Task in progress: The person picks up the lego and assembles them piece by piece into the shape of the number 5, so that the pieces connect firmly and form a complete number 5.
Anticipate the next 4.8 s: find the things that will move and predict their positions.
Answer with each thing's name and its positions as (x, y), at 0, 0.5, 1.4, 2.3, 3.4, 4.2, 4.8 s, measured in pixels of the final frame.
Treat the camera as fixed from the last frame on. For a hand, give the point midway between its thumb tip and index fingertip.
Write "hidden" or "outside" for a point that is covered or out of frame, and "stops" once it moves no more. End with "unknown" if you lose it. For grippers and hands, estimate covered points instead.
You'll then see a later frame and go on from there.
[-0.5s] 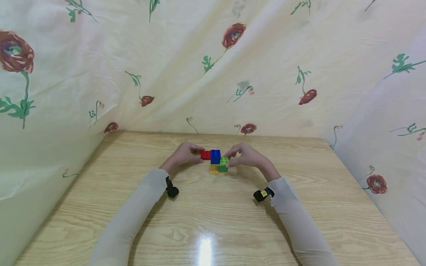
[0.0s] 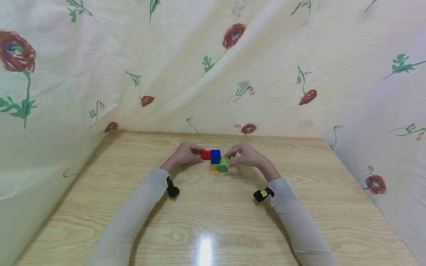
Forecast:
red lego brick: (206, 155) (206, 154) (206, 154) (206, 144) (217, 143) (222, 148) (222, 150)
left hand: (211, 156) (211, 155) (210, 154) (208, 145) (218, 143) (223, 148) (223, 149)

